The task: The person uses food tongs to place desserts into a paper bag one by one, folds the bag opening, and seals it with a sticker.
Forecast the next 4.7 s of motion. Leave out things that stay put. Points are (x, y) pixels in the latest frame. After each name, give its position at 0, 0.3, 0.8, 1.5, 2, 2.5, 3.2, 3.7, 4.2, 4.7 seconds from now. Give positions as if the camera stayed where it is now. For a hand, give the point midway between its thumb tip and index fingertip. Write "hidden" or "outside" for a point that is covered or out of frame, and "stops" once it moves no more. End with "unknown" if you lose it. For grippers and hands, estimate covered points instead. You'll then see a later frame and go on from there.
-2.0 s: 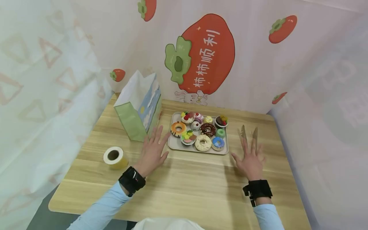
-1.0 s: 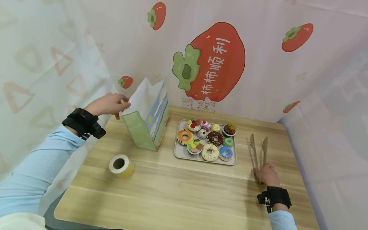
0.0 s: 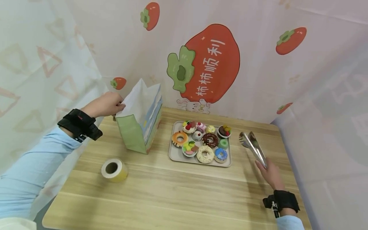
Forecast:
metal food tongs: (255, 149) (246, 148) (239, 139) (236, 133) (239, 133) (234, 135) (238, 134) (234, 124) (207, 109) (183, 100)
chocolate cupcake with fruit topping: (224, 132) (224, 132) (224, 132) (224, 130) (225, 130) (223, 131) (225, 130) (219, 116) (190, 101) (165, 94)
right hand: (258, 162) (252, 156) (246, 148) (242, 139) (244, 143) (241, 144) (246, 146) (243, 138) (219, 124) (195, 112)

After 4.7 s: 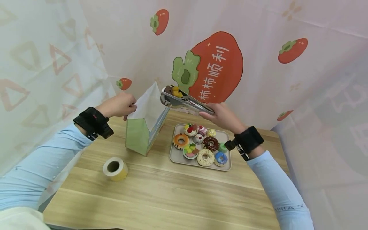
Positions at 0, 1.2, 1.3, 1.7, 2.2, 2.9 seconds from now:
metal food tongs: (190, 102) (160, 106) (158, 107) (150, 111) (150, 114) (156, 107)
chocolate cupcake with fruit topping: (171, 96) (152, 110) (151, 112) (149, 115) (151, 119) (156, 124)
right hand: (199, 114) (170, 108) (167, 108) (157, 109) (155, 111) (166, 106)

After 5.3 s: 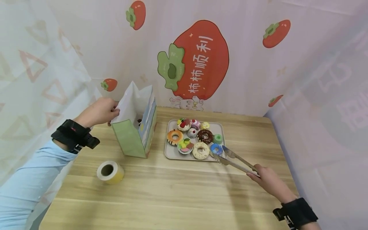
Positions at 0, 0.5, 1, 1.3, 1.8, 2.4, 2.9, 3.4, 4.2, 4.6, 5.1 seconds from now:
metal food tongs: (237, 162) (234, 158) (234, 154) (236, 155) (242, 151) (230, 133) (201, 114) (175, 97) (162, 102) (155, 108) (143, 114)
blue frosted donut: (216, 150) (216, 150) (217, 149) (217, 149) (221, 140) (206, 121) (175, 103) (148, 88) (137, 101) (136, 112) (134, 118)
right hand: (249, 175) (245, 169) (245, 164) (248, 165) (254, 165) (243, 148) (213, 126) (190, 107) (177, 110) (168, 112) (150, 111)

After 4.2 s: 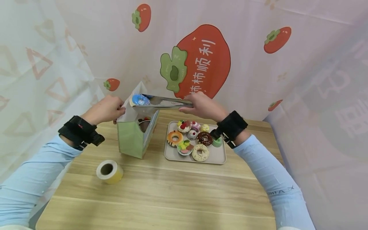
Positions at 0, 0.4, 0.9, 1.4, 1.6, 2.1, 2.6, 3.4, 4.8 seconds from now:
metal food tongs: (164, 103) (158, 109) (146, 114) (141, 116) (141, 118) (140, 120) (143, 113) (186, 100) (235, 144)
blue frosted donut: (140, 101) (139, 111) (136, 118) (135, 121) (137, 121) hidden hidden hidden hidden
right hand: (179, 111) (170, 112) (153, 111) (145, 111) (143, 113) (143, 113) (149, 108) (200, 105) (244, 149)

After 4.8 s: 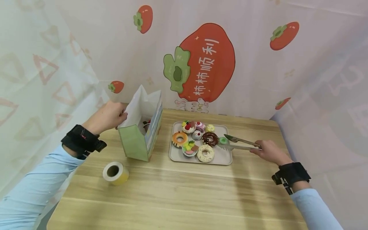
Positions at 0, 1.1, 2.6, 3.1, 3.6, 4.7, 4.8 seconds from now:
metal food tongs: (241, 144) (239, 142) (219, 112) (199, 105) (175, 102) (143, 119) (140, 118)
small green pastry: (224, 141) (224, 141) (193, 104) (169, 98) (145, 100) (136, 124) (134, 123)
right hand: (250, 150) (249, 147) (238, 126) (217, 117) (190, 106) (148, 115) (145, 115)

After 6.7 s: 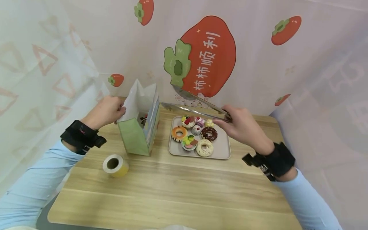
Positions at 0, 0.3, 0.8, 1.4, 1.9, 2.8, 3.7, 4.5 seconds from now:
metal food tongs: (199, 107) (217, 133) (222, 154) (223, 157) (224, 156) (229, 157) (222, 132) (190, 104)
white sprinkled donut: (205, 148) (205, 148) (205, 148) (205, 148) (204, 146) (209, 146) (196, 119) (160, 93)
right hand: (214, 121) (231, 146) (232, 164) (232, 168) (231, 168) (239, 172) (235, 149) (202, 120)

